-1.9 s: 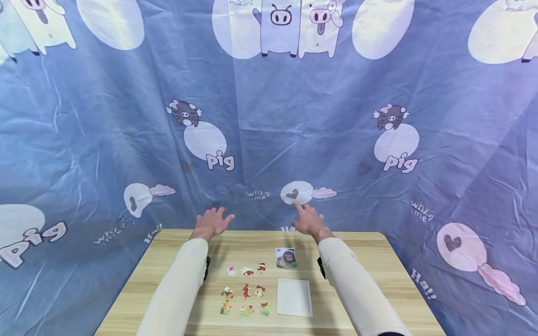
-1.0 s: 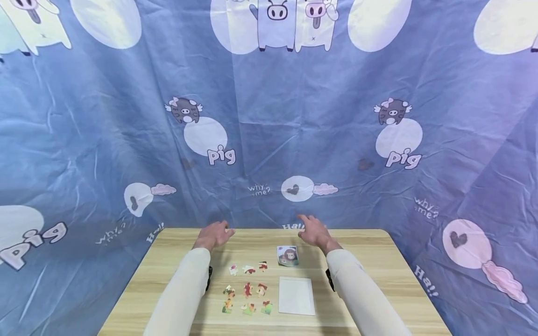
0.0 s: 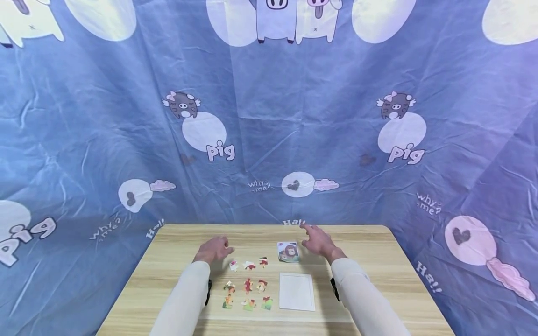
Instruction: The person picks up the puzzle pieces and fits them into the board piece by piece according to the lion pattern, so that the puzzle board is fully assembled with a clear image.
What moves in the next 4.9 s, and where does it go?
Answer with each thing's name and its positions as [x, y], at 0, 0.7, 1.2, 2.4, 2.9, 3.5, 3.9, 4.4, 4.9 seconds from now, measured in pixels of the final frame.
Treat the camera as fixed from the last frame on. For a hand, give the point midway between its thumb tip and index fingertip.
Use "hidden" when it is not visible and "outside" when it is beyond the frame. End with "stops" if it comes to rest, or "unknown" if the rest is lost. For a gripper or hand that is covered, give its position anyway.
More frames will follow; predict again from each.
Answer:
left hand: [233, 251] [233, 252] [233, 259] [238, 269] [239, 268] [239, 266] [238, 266] [237, 265] [241, 263]
right hand: [307, 236] [304, 238] [305, 244] [310, 262] [311, 270] [311, 273] [312, 280] [313, 283] [314, 286]

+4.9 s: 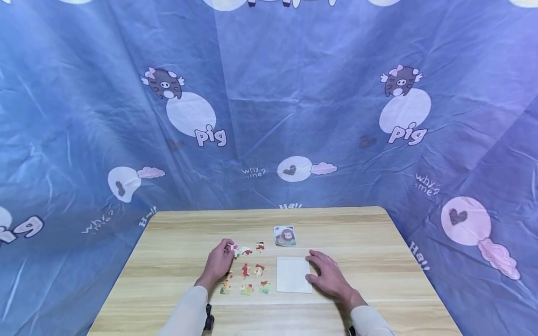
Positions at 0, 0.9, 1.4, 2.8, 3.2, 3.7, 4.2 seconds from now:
white puzzle piece with pink spot: [236, 249] [257, 251] [269, 258] [277, 259] [277, 260] [282, 261] [283, 260]
left hand: [237, 250] [260, 253] [274, 259] [281, 260] [281, 260] [285, 261] [286, 261]
right hand: [312, 270] [314, 276] [313, 276] [313, 281] unknown

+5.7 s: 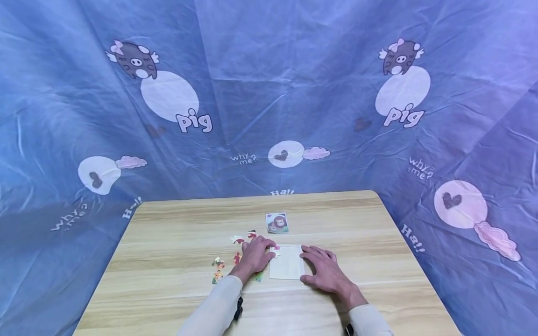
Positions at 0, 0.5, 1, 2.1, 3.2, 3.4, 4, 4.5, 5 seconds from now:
left hand: [280, 252] [281, 252] [283, 255] [287, 255] [277, 248] [271, 245] [245, 241] [242, 241] [240, 243]

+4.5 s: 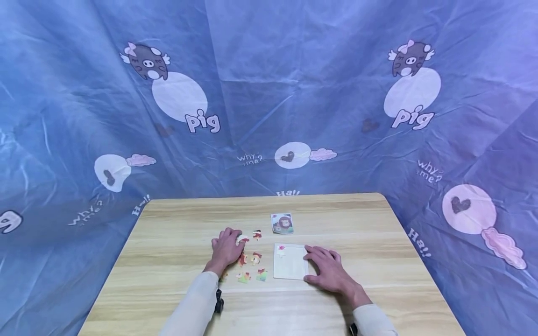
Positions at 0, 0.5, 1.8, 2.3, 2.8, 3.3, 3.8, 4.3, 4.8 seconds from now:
white puzzle piece with red mane arc: [243, 239] [243, 240] [242, 239] [259, 243] [269, 244] [279, 246] [287, 251] [292, 252] [293, 254]
left hand: [247, 239] [245, 240] [244, 241] [260, 243] [271, 246] [280, 248] [287, 252] [292, 254] [294, 254]

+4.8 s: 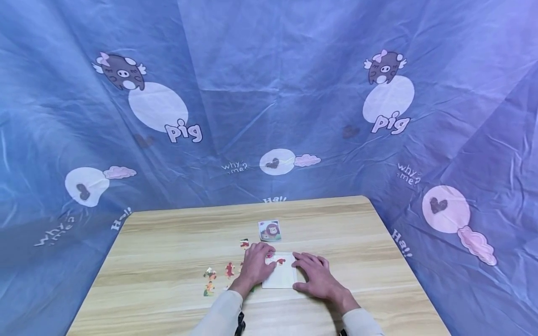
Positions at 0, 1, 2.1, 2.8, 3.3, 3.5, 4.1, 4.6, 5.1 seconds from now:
puzzle piece with red patch and dark corner: [245, 244] [245, 244] [245, 244] [245, 244] [245, 244] [243, 240] [244, 241] [247, 240] [257, 244]
left hand: [281, 260] [281, 262] [271, 253] [255, 246] [248, 240] [248, 241] [248, 243] [251, 240] [261, 242]

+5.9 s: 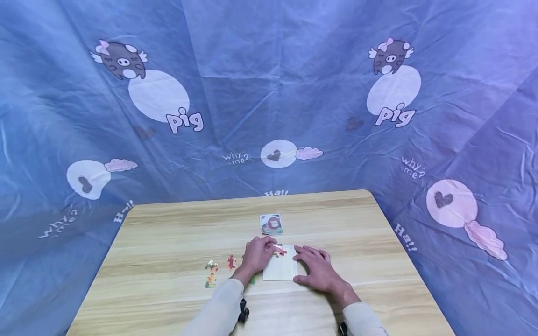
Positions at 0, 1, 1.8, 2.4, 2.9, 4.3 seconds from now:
puzzle piece with red patch and dark corner: [277, 248] [288, 251] stops
left hand: [280, 248] [291, 251] [293, 256] [294, 256] [290, 255] [258, 249]

